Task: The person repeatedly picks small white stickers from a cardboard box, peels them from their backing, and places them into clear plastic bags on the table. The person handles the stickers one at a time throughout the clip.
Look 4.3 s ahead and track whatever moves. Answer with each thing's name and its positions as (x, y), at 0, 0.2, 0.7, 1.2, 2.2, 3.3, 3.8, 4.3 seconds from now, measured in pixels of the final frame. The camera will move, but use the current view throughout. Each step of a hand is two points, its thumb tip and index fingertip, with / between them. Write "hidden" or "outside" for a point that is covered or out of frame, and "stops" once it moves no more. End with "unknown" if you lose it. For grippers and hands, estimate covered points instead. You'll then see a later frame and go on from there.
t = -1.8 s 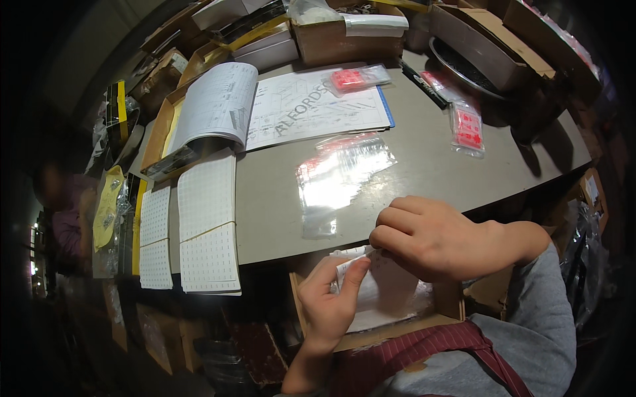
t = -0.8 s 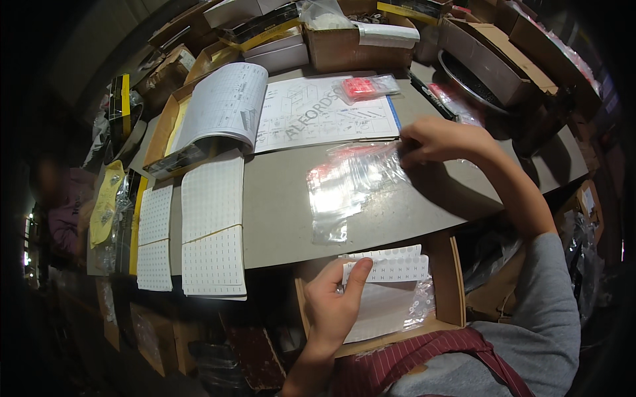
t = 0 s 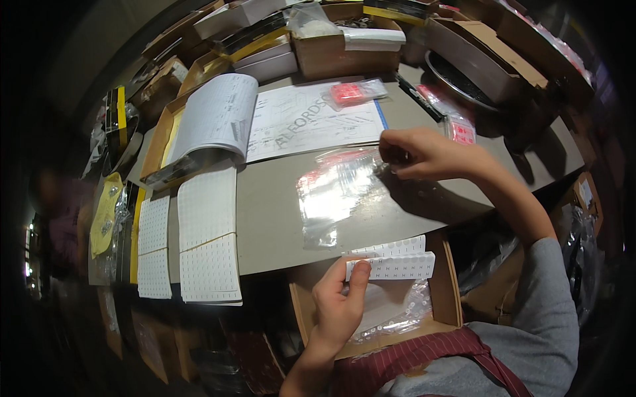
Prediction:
white sticker sheet printed H: (388, 283) (392, 286) (396, 288) (393, 287) (401, 293) (397, 314) (396, 306) (394, 299)
white sticker sheet printed I: (393, 247) (396, 249) (371, 262) (400, 256) (405, 267) hidden hidden (396, 263)
small clear zip bag: hidden (423, 185) (425, 190) (432, 191) (420, 215) hidden hidden hidden
left hand: (366, 266)/(369, 261) (370, 268)/(374, 264) (379, 277)/(378, 271) (371, 273)/(373, 269) (382, 286)/(384, 276) (374, 294)/(374, 282) (368, 292)/(370, 281) (370, 285)/(368, 282)
right hand: (398, 173)/(393, 156) (404, 165)/(398, 150) (411, 267)/(389, 253) (435, 195)/(433, 186) (423, 206)/(431, 184) (379, 279)/(374, 264) (367, 279)/(366, 269) (375, 197)/(378, 183)

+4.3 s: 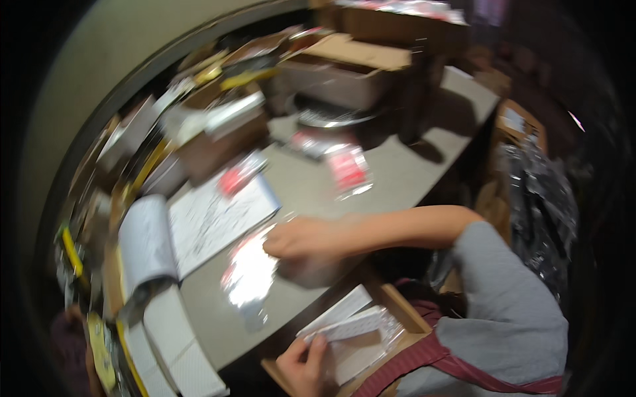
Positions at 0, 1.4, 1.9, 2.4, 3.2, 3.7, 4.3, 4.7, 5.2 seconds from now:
white sticker sheet printed I: (338, 310) (347, 305) (342, 306) (339, 303) (337, 304) (317, 321) (335, 306) (341, 304) (347, 307)
small clear zip bag: hidden (291, 239) (289, 240) (316, 249) hidden hidden hidden hidden hidden
small clear zip bag: hidden hidden hidden hidden (281, 240) (296, 265) (296, 265) (315, 244) hidden
left hand: (322, 339)/(322, 335) (335, 333)/(336, 322) (335, 334)/(335, 322) (332, 330)/(331, 319) (330, 331)/(329, 320) (330, 331)/(329, 325) (317, 328)/(330, 327) (323, 329)/(332, 328) (326, 331)/(336, 328)
right hand: (290, 265)/(284, 254) (296, 240)/(292, 223) (289, 239)/(285, 226) (296, 254)/(291, 244) (291, 228)/(286, 215) (346, 315)/(322, 308) (342, 282)/(330, 276) (329, 228)/(328, 216) (297, 223)/(291, 208)

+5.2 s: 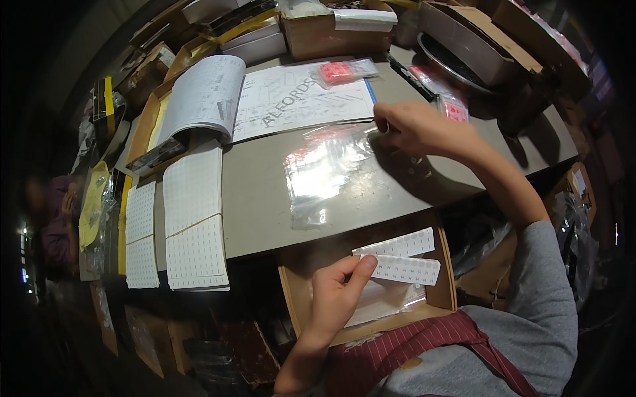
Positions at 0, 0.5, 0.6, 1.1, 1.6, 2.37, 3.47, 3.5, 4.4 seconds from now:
white sticker sheet printed H: (397, 280) (367, 296) (369, 292) (375, 285) (373, 281) (383, 280) (385, 294) (384, 293) (380, 289)
white sticker sheet printed I: (399, 245) (367, 250) (367, 246) (369, 242) (374, 242) (383, 242) (353, 251) (352, 252) (383, 251)
small clear zip bag: hidden hidden hidden hidden hidden (398, 152) (402, 148) (402, 148) (414, 180)
left hand: (369, 260)/(375, 263) (308, 280)/(327, 273) (315, 277)/(330, 270) (330, 262)/(345, 257) (335, 263)/(346, 261) (351, 267)/(357, 260) (360, 265)/(367, 271) (358, 265)/(366, 274) (334, 275)/(348, 272)
right hand: (386, 141)/(387, 124) (417, 234)/(404, 203) (423, 244)/(409, 216) (409, 226)/(408, 215) (383, 173)/(369, 157) (400, 154)/(403, 150) (390, 261)/(377, 247) (389, 261)/(377, 248) (413, 193)/(409, 169)

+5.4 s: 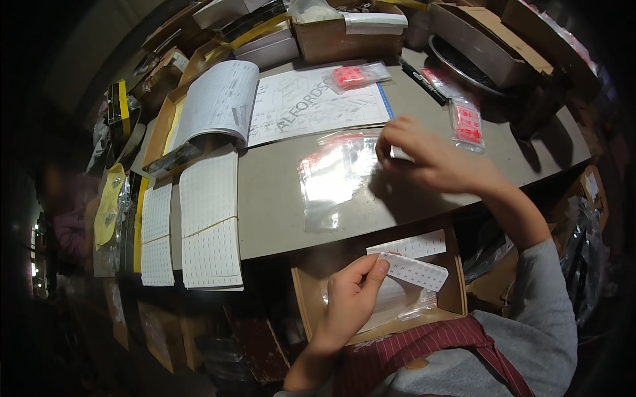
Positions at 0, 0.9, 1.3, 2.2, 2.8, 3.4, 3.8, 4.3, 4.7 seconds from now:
white sticker sheet printed H: (402, 283) (394, 290) (391, 295) (366, 294) (390, 285) (411, 283) (398, 279) (403, 284) (396, 278)
white sticker sheet printed I: (412, 245) (363, 248) (365, 248) (361, 243) (380, 219) (377, 240) (396, 222) (382, 244) (380, 239)
small clear zip bag: (388, 159) (397, 178) (397, 178) hidden hidden hidden hidden hidden hidden
left hand: (383, 265)/(388, 262) (373, 259)/(378, 255) (369, 259)/(377, 254) (308, 276)/(324, 268) (339, 263)/(349, 250) (377, 266)/(372, 246) (381, 261)/(369, 238) (381, 263)/(374, 259) (379, 259)/(373, 255)
right hand: (401, 179)/(386, 161) (403, 262)/(382, 242) (403, 253)/(384, 240) (428, 225)/(418, 202) (419, 260)/(408, 249) (440, 244)/(412, 233) (440, 255)/(410, 245) (418, 251)/(411, 246) (413, 255)/(405, 245)

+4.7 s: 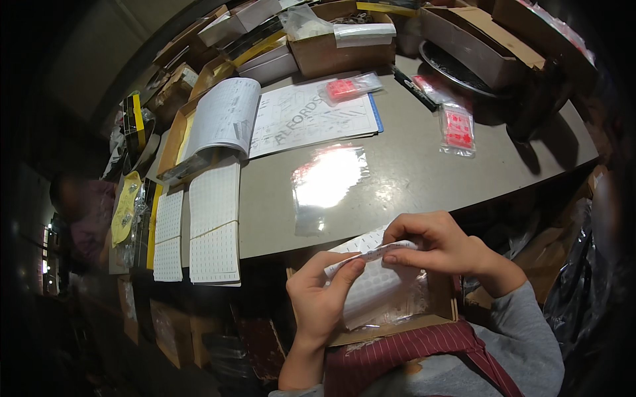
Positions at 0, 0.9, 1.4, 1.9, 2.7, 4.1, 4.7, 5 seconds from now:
white sticker sheet printed H: (378, 280) (396, 279) (395, 276) (386, 302) (398, 284) (374, 267) stops
white sticker sheet printed I: (363, 242) (387, 248) (370, 246) (380, 251) (374, 254) (354, 245) (370, 241) (370, 242)
left hand: (361, 261)/(356, 257) (367, 273)/(365, 266) (362, 275)/(359, 263) (355, 290)/(355, 274) (362, 279)/(359, 267) (343, 264)/(340, 254) (355, 263)/(352, 255) (354, 262)/(351, 254)
right hand: (395, 258)/(388, 248) (401, 264)/(377, 231) (402, 243)/(385, 229) (429, 256)/(401, 250) (395, 264)/(381, 228) (389, 238)/(388, 224) (326, 125)/(329, 116) (379, 147)/(367, 149)

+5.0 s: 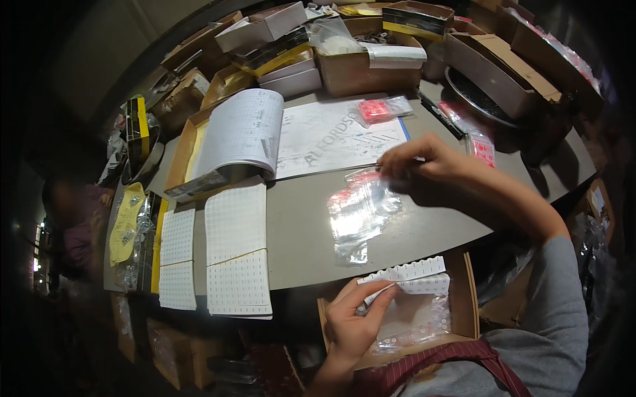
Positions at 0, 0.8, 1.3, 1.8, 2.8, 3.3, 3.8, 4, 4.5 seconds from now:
white sticker sheet printed I: (407, 270) (396, 270) (391, 273) (411, 266) (419, 266) (397, 275) (411, 268) stops
small clear zip bag: hidden (422, 194) (422, 194) (425, 186) (444, 190) (455, 192) hidden hidden hidden
small clear zip bag: hidden (408, 208) (408, 208) (408, 208) (431, 194) (435, 204) (435, 204) (435, 204) (425, 208)
right hand: (410, 173)/(399, 175) (441, 260)/(426, 241) (435, 274)/(430, 261) (436, 188)/(441, 175) (445, 194)/(445, 182) (443, 291)/(429, 275) (461, 193)/(459, 184) (455, 193)/(454, 184) (439, 210)/(431, 198)

